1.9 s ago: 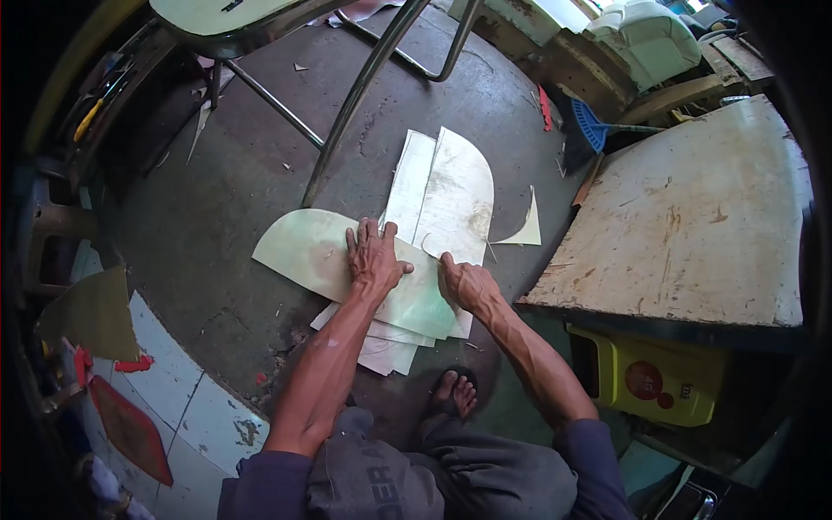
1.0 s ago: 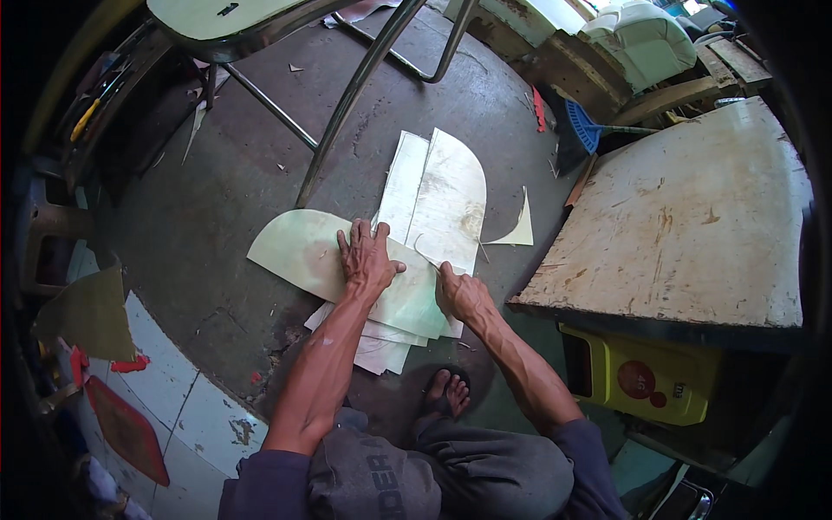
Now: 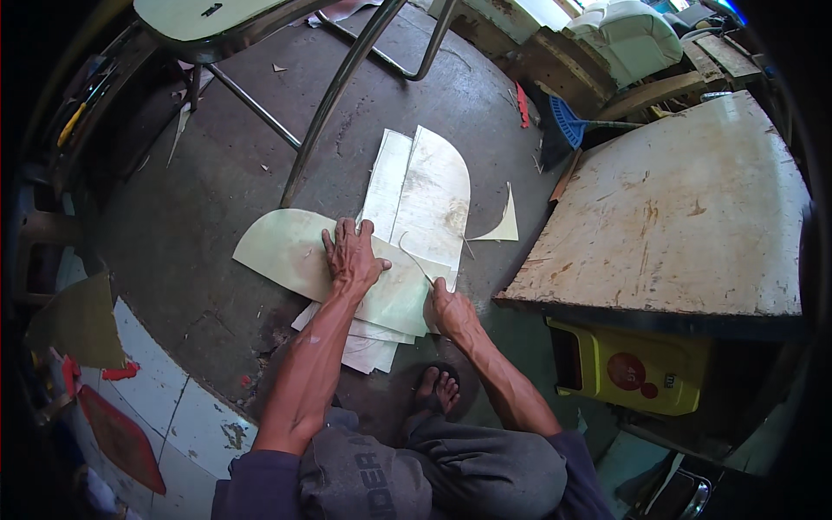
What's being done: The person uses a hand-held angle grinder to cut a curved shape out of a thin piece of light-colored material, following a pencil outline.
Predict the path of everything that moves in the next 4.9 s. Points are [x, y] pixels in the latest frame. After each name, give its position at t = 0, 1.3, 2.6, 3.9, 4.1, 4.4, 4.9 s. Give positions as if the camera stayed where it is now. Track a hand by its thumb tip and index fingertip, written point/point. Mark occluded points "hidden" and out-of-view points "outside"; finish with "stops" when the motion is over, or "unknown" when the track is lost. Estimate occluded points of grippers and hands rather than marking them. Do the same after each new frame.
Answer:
pale thin panel with rounded corners: [330, 268] [324, 265] [322, 262] [334, 300] [328, 305] [303, 324] [296, 296]
yellow utility knife: [430, 279] [420, 270] [421, 307] [496, 330] [496, 330] [496, 330] [463, 312]
small triangular offcut: hidden hidden hidden [417, 279] [416, 272] [449, 249] [477, 243]
left hand: [386, 263]/[368, 231] [392, 279]/[389, 237] [395, 281]/[393, 238] [386, 288]/[354, 264] [380, 280]/[344, 267] [349, 262]/[320, 272] [356, 251]/[328, 249]
right hand: [435, 296]/[440, 289] [425, 286]/[429, 281] [424, 325]/[431, 314] [433, 286]/[413, 288] [420, 293]/[417, 282] [451, 275]/[455, 261] [463, 313]/[470, 302]

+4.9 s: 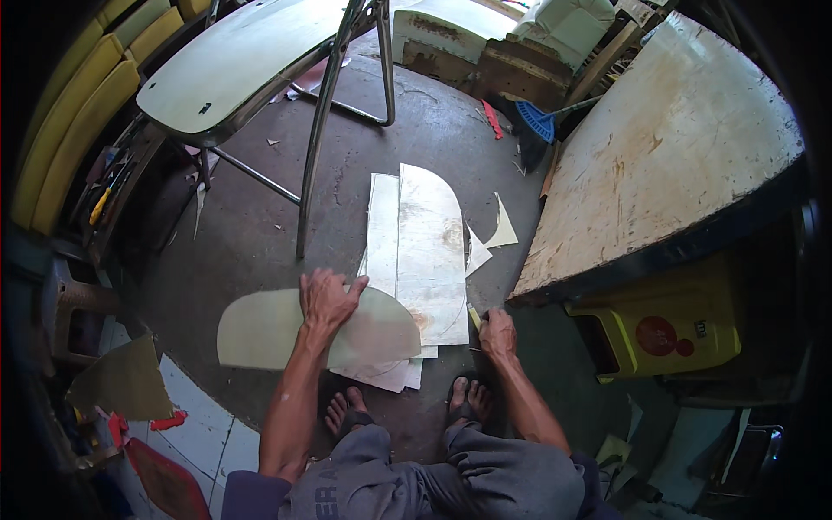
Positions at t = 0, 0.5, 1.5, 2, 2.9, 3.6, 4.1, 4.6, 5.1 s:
pale thin panel with rounded corners: [320, 330] [323, 310] [313, 306] [328, 318] [301, 333] [264, 350] stops
curved panel with orange stain: [432, 253] [432, 253] [432, 253] [432, 253] [396, 289] [345, 318] [313, 318] [295, 320] [294, 317]
white rectangular sheet with pencil outline: [383, 243] [383, 243] [383, 243] [383, 243] [383, 243] [383, 243] [383, 243] [383, 243] [407, 265]
yellow utility knife: [476, 318] [473, 316] [478, 326] [483, 314] [480, 316] [457, 297] [412, 335] [449, 319] [458, 318]
left hand: [365, 281]/[342, 286] [312, 333]/[307, 339] [301, 337]/[293, 328] [305, 339]/[303, 324] [273, 351]/[286, 333] [231, 364]/[238, 355] [233, 374]/[239, 363] stops
right hand: [482, 324]/[487, 312] [476, 319]/[484, 307] [477, 337]/[485, 328] [475, 320]/[483, 319] [468, 326]/[467, 312] [449, 304]/[452, 301] [405, 349]/[407, 337] [437, 331]/[445, 325] [447, 330]/[452, 321]

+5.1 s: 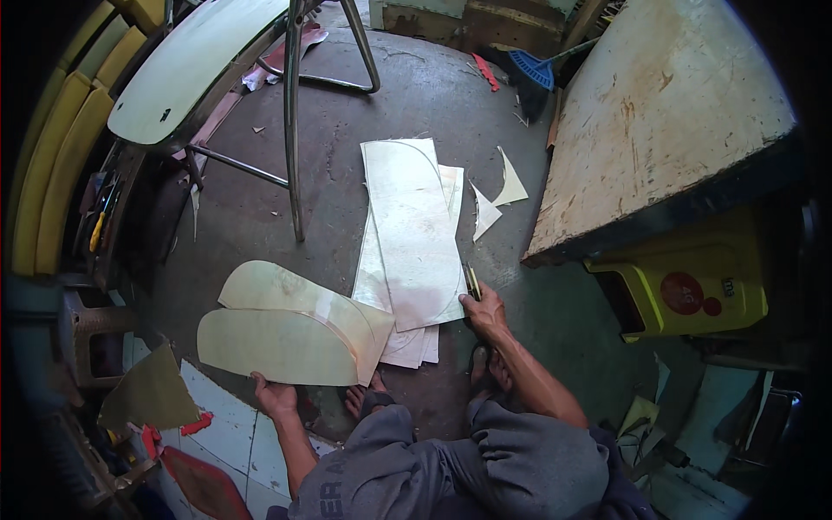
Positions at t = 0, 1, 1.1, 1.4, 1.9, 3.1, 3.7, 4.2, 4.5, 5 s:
pale thin panel with rounded corners: [277, 346] [299, 328] [297, 329] [319, 322] [390, 295] [428, 295] stops
curved panel with orange stain: [308, 300] [313, 291] [311, 291] [286, 311] stops
white rectangular sheet with pencil outline: [413, 234] [399, 235] [398, 236] [414, 209] stops
yellow utility knife: [473, 283] [474, 286] [472, 287] [488, 274] [510, 276] [516, 287] stops
green angle grinder: hidden hidden hidden hidden hidden [477, 473] [509, 415] [541, 403] [544, 407] [507, 405]
left hand: [253, 370]/[258, 359] [277, 338]/[272, 343] [277, 338]/[271, 344] [298, 340]/[292, 331] [370, 324]/[363, 309] [387, 293]/[386, 287] [477, 460]/[495, 440] [473, 448]/[501, 413] [462, 421]/[488, 386] [411, 353]/[383, 323]
right hand: [464, 297]/[469, 287] [467, 296]/[473, 292] [467, 296]/[472, 291] [482, 285]/[485, 277] [512, 297]/[522, 283] [462, 469]/[485, 466] [514, 431]/[504, 398] [552, 412]/[547, 393] [553, 409]/[540, 393] [508, 405]/[497, 397]

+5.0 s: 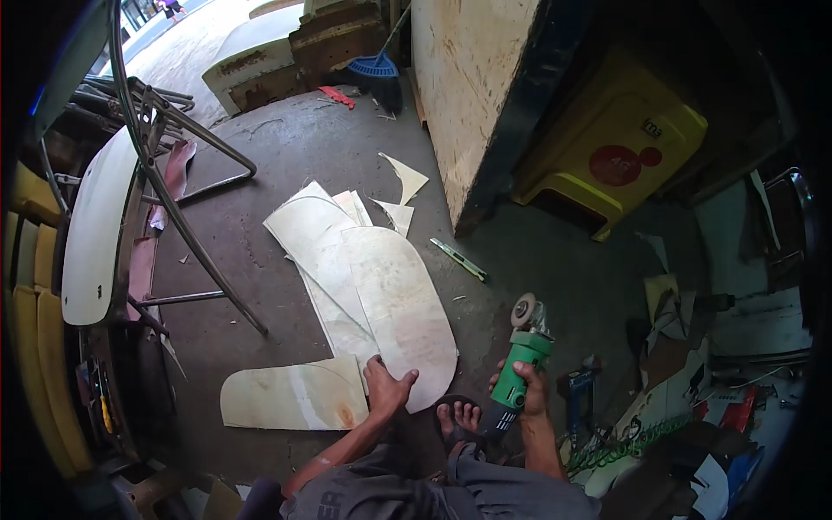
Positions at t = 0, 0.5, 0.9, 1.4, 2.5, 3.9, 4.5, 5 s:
pale thin panel with rounded corners: [400, 313] [335, 254] [342, 257] [344, 260] stops
green angle grinder: [519, 365] [504, 376] [480, 387] stops
left hand: [412, 371]/[374, 359] [393, 300]/[393, 288] [399, 305]/[401, 295] [402, 307]/[404, 300] [401, 311]/[406, 306] stops
right hand: [518, 365]/[506, 363] [501, 376]/[491, 372] [473, 387]/[468, 385] stops

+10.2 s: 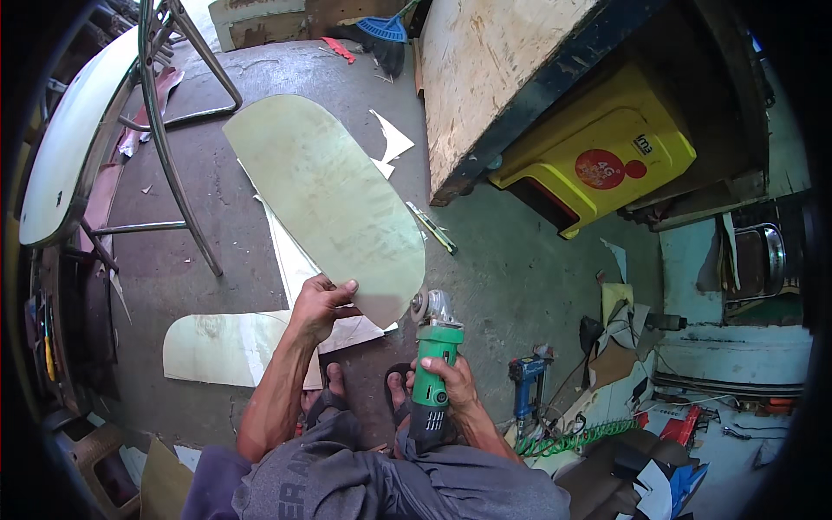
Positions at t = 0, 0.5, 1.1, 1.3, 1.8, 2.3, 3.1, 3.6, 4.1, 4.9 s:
pale thin panel with rounded corners: [328, 203] [330, 201] [333, 202] [332, 201] [335, 202] [338, 201] [343, 201] [345, 202] stops

